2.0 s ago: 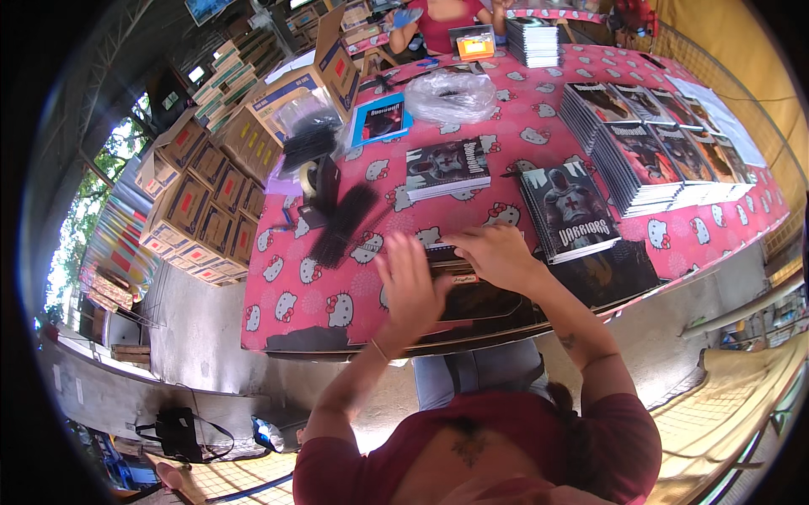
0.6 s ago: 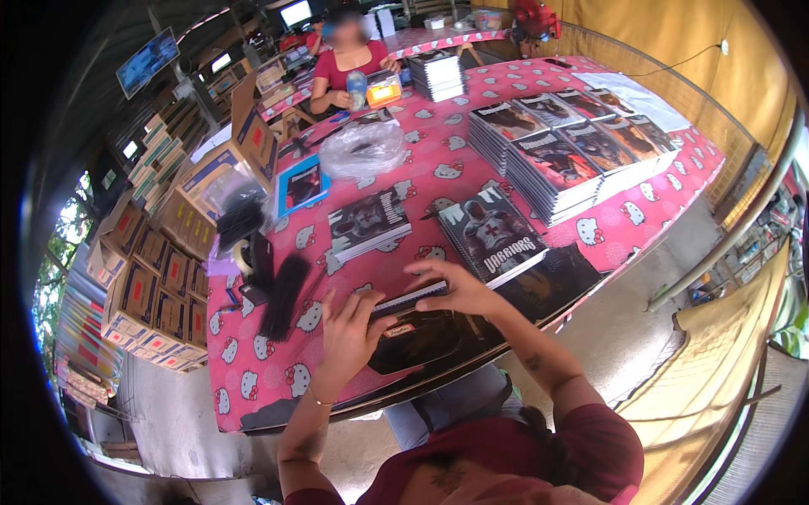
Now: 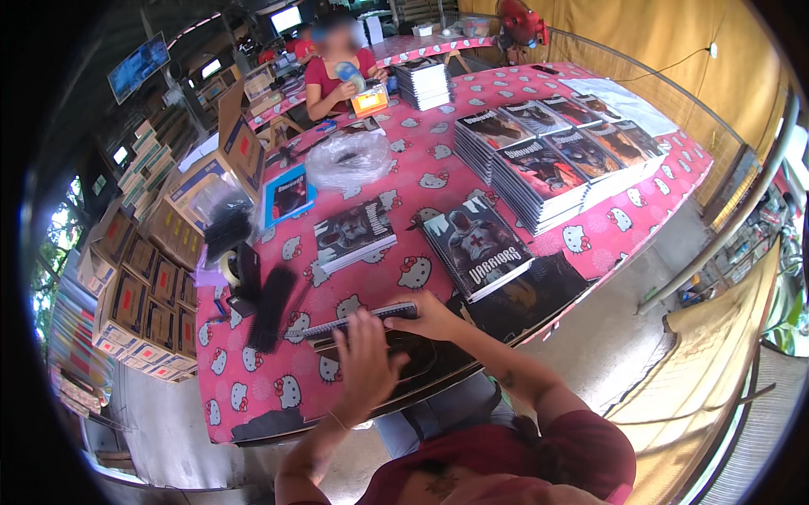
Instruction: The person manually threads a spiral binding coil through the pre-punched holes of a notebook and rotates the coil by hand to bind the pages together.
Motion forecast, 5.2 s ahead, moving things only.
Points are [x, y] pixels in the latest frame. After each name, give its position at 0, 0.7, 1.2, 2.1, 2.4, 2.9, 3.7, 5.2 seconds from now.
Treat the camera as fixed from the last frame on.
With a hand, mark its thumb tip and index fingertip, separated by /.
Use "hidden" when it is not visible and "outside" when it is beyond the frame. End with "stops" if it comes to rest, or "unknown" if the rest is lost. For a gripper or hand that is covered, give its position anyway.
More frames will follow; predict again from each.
Warriors notebook with knight cover: [363, 324] [359, 326] [348, 328] [350, 330] [346, 330] [420, 219] [496, 242] [475, 241]
Warriors notebook with knight cover: [353, 231] [353, 231] [353, 231] [353, 231] [353, 231] [353, 231] [353, 231] [369, 305]
black spiral binding coil: [350, 321] [353, 320] [347, 322] [353, 322] [349, 323] [404, 213] [458, 265] [444, 261]
left hand: [410, 354]/[375, 317] [402, 324]/[366, 286] [410, 333]/[371, 295] [388, 314]/[383, 308] [386, 323]/[382, 311] [420, 177]/[408, 159] [481, 225]/[472, 200] [335, 313]/[336, 296]
right hand: [389, 325]/[382, 313] [388, 325]/[377, 312] [386, 324]/[374, 307] [405, 307]/[401, 304] [401, 307]/[398, 298] [534, 276]/[522, 213] [490, 265]/[495, 248] [395, 322]/[394, 297]

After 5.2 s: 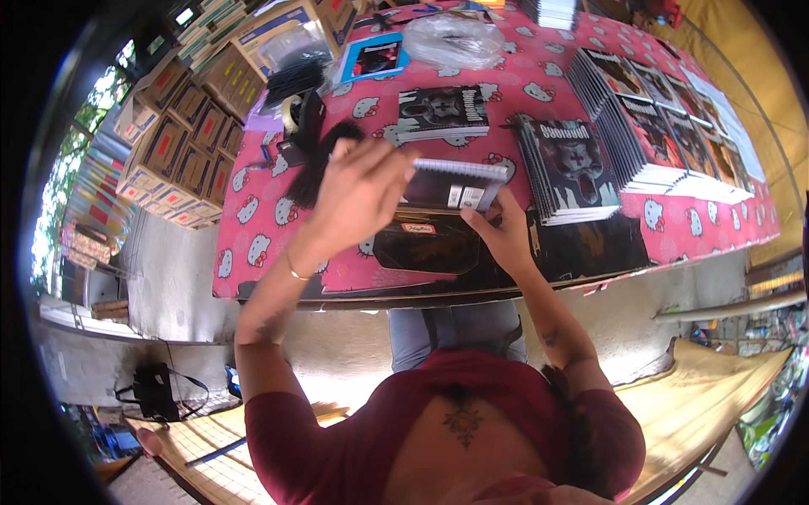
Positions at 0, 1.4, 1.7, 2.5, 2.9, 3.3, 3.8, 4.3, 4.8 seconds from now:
Warriors notebook with knight cover: [436, 187] [460, 200] stops
left hand: [407, 181]/[415, 161] [379, 210]/[378, 200] [381, 206]/[382, 209] [383, 202]/[381, 202] [388, 206]/[385, 194] [391, 206]/[387, 190] [390, 208]/[385, 195] stops
right hand: [463, 213]/[470, 187] [399, 199]/[401, 193] [397, 199]/[403, 195] [396, 199]/[399, 194] [402, 203]/[404, 196] [407, 201]/[409, 195] [406, 200]/[408, 194] [396, 200]/[402, 191] [406, 202]/[405, 188]

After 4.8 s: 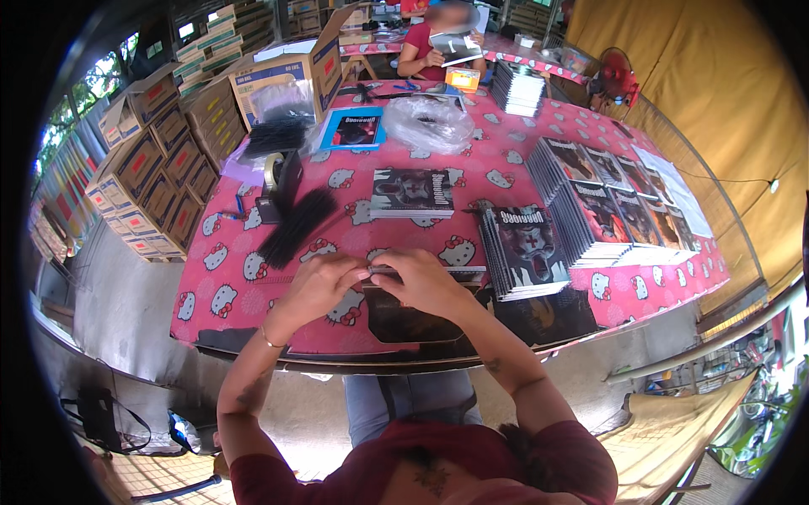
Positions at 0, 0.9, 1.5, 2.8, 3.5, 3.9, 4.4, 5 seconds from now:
Warriors notebook with knight cover: [422, 275] [422, 274] [416, 277] [401, 276] [393, 279] [391, 277] [394, 278] [556, 187]
black spiral binding coil: [329, 274] [357, 265] [361, 269] [384, 268] [387, 271] [391, 269] [393, 272] [506, 194]
left hand: [363, 279]/[359, 268] [399, 294]/[370, 253] [407, 284]/[381, 240] [424, 315]/[412, 263] [445, 303]/[428, 249] [450, 310]/[439, 265] [440, 277]/[431, 275] [520, 223]/[538, 218]
right hand: [379, 275]/[379, 262] [403, 278]/[404, 270] [419, 279]/[416, 268] [428, 279]/[439, 263] [434, 289]/[429, 277] [432, 289]/[431, 282] [458, 281]/[457, 276] [555, 285]/[571, 254]

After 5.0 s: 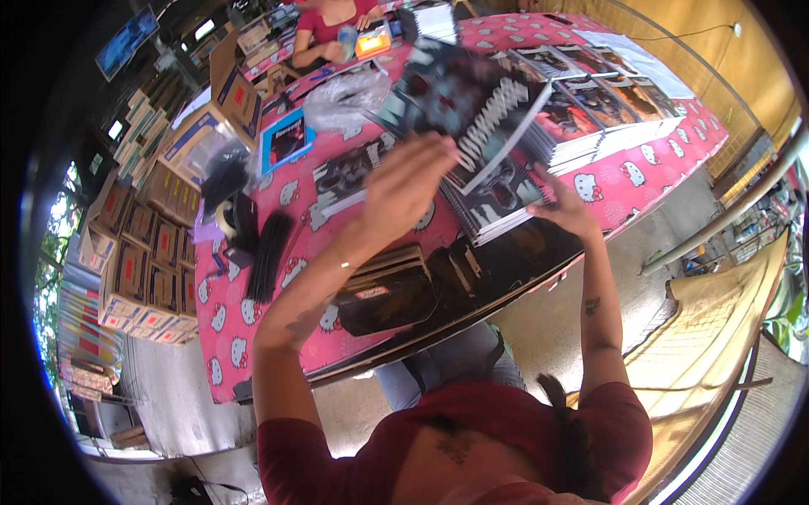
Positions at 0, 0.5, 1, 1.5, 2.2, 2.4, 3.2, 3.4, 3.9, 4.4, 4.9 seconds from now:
Warriors notebook with knight cover: [461, 111] [482, 181] stops
Warriors notebook with knight cover: [348, 174] [348, 174] [358, 177] [376, 250] [386, 270] [395, 269] [389, 265] [378, 270] [383, 262] stops
black spiral binding coil: [411, 145] [451, 197] [448, 197] [448, 197] hidden hidden hidden hidden hidden hidden hidden
black spiral binding coil: hidden hidden hidden hidden hidden hidden [271, 277] [272, 277] [275, 290] [298, 319] [294, 310]
left hand: [438, 168]/[453, 155] [448, 212]/[465, 198] [340, 184]/[343, 173] [350, 245]/[349, 233] [281, 262]/[255, 244] [275, 260]/[252, 245] [277, 264]/[270, 260] [290, 269]/[279, 257] [298, 277]/[286, 256] [320, 303]/[314, 291] [317, 296]/[313, 288]
right hand: [527, 207]/[534, 167] [528, 217]/[536, 173] [440, 220]/[447, 169] [405, 265]/[404, 245] [417, 269]/[416, 240] [427, 269]/[427, 240] [420, 259]/[419, 235] [414, 247]/[413, 216] [336, 281]/[331, 275] stops

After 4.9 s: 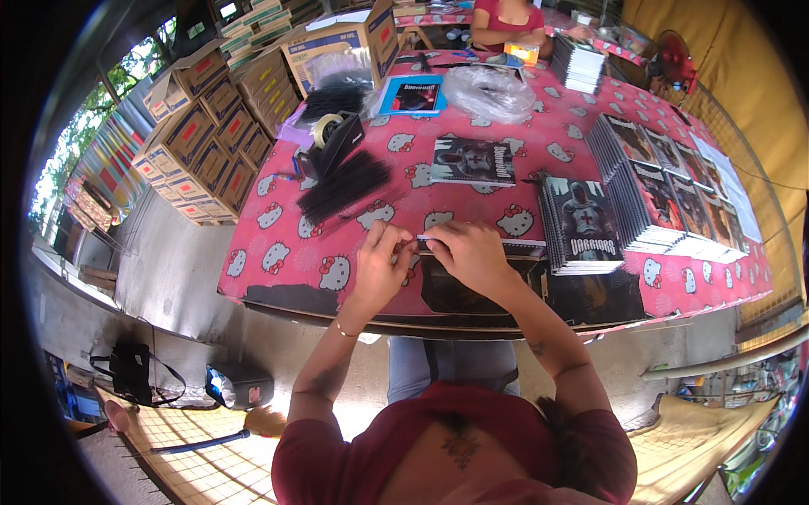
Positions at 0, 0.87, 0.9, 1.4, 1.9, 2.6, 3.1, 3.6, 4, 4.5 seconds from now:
Warriors notebook with knight cover: [482, 247] [480, 248] [480, 248] [482, 247] [480, 245] [483, 249] [473, 252] [454, 249] [450, 247] [448, 249]
black spiral binding coil: [379, 244] [381, 236] [380, 236] [395, 241] [413, 235] [442, 236] [455, 242] stops
left hand: [408, 243]/[410, 233] [431, 241]/[425, 231] [431, 241]/[425, 232] [450, 270]/[430, 226] [456, 261]/[436, 214] [474, 271]/[465, 223] [479, 265]/[474, 223] [488, 276]/[481, 226] [494, 295]/[492, 245] [496, 253]/[494, 240]
right hand: [432, 242]/[432, 236] [457, 244]/[457, 238] [457, 243]/[456, 238] [456, 242]/[457, 238] [482, 248]/[476, 235] [482, 247]/[478, 224] [499, 258]/[502, 244] [487, 257]/[489, 245] [490, 259]/[487, 249] [500, 260]/[497, 251]

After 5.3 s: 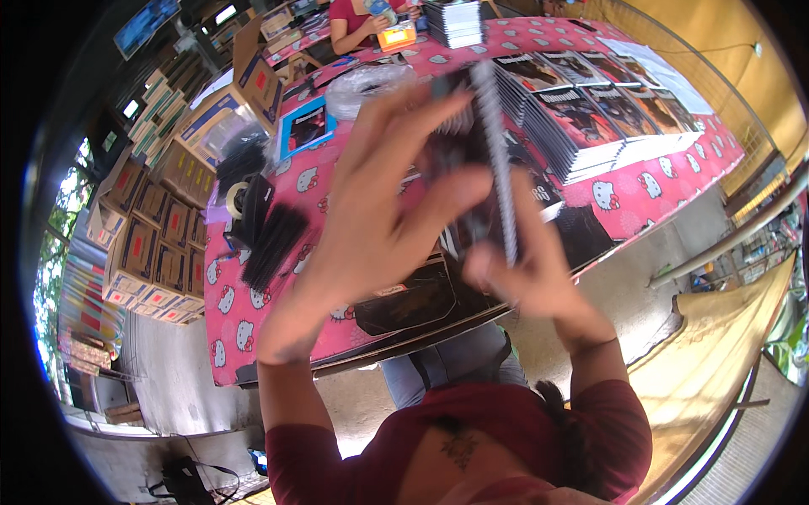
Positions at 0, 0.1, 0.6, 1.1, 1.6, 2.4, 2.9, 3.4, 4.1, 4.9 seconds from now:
Warriors notebook with knight cover: [470, 170] [496, 151] [507, 179] [506, 175] [501, 174] [492, 181] stops
Warriors notebook with knight cover: [373, 167] [373, 167] [373, 167] [373, 167] [373, 167] [373, 167] [379, 164] [393, 237] [379, 270] [382, 267]
black spiral binding coil: [497, 158] [543, 116] [476, 203] [471, 185] [470, 186] [462, 196] stops
left hand: [450, 154]/[442, 101] [488, 102]/[491, 60] [484, 125]/[466, 105] [499, 189]/[482, 197] [496, 170]/[469, 185] [442, 154]/[431, 136] [341, 168]/[345, 154] [324, 237]/[328, 222] [326, 291]/[313, 269] [297, 230]/[292, 226]
right hand: [474, 235]/[479, 164] [521, 155]/[509, 116] [523, 172]/[524, 151] [534, 167]/[531, 147] [534, 151]/[526, 159] [548, 134]/[539, 129] [443, 199]/[460, 150] [426, 253]/[421, 233] [414, 267]/[417, 226] [389, 270]/[383, 237]

